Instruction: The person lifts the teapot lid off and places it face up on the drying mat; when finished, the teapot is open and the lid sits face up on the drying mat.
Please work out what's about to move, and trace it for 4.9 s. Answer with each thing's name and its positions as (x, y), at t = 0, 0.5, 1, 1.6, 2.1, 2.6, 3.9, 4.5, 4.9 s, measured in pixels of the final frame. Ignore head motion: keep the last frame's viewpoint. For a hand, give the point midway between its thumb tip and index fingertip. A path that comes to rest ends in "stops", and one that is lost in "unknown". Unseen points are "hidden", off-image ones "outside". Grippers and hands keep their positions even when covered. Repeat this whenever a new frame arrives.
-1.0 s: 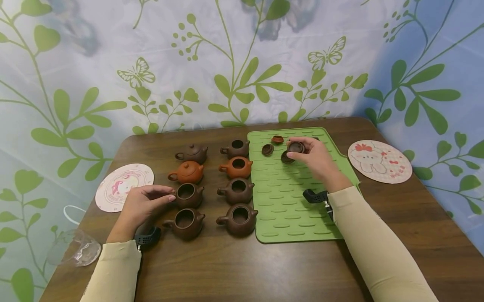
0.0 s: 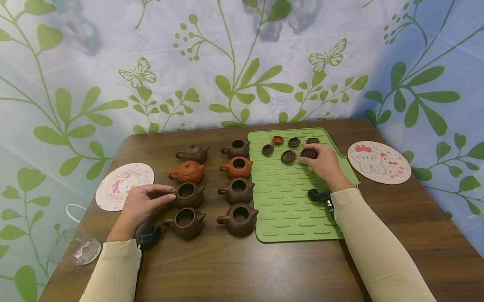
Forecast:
left hand: (177, 195) (177, 195) (177, 195) (176, 195) (176, 190) (170, 174) (175, 171) stops
right hand: (306, 153) (307, 154) (309, 151) (314, 146) (306, 143) (276, 142) (185, 161) (183, 166) (185, 165)

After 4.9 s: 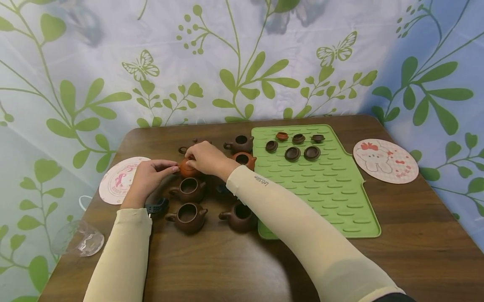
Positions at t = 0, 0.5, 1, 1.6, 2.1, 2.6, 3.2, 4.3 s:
orange clay teapot lid: (188, 163) (187, 163) (187, 163) (188, 162) (189, 160) (188, 157) (200, 151) (263, 145)
right hand: (188, 161) (189, 162) (189, 162) (190, 159) (190, 154) (187, 151) (195, 152) (261, 145)

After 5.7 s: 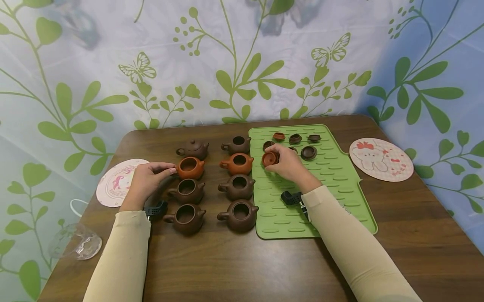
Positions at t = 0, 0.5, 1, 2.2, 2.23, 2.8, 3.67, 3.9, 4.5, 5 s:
left hand: (178, 169) (178, 169) (178, 169) (178, 169) (178, 169) (178, 169) (174, 154) (175, 149) (180, 147) (182, 147)
right hand: (269, 160) (268, 160) (268, 160) (269, 157) (269, 157) (269, 157) (238, 141) (219, 141) (190, 141) (190, 140)

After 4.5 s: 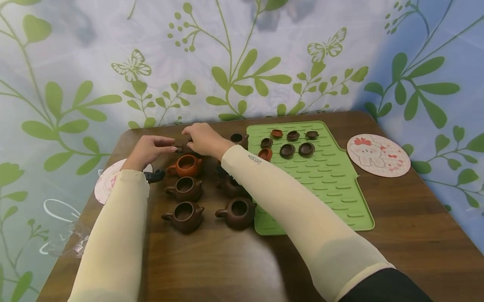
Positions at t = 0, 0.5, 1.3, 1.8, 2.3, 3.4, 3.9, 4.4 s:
dark brown teapot lid: (190, 142) (188, 142) (188, 143) (187, 142) (196, 134) (229, 132) (265, 131) (287, 150)
right hand: (188, 139) (188, 138) (189, 139) (189, 138) (195, 131) (225, 125) (260, 132) (283, 149)

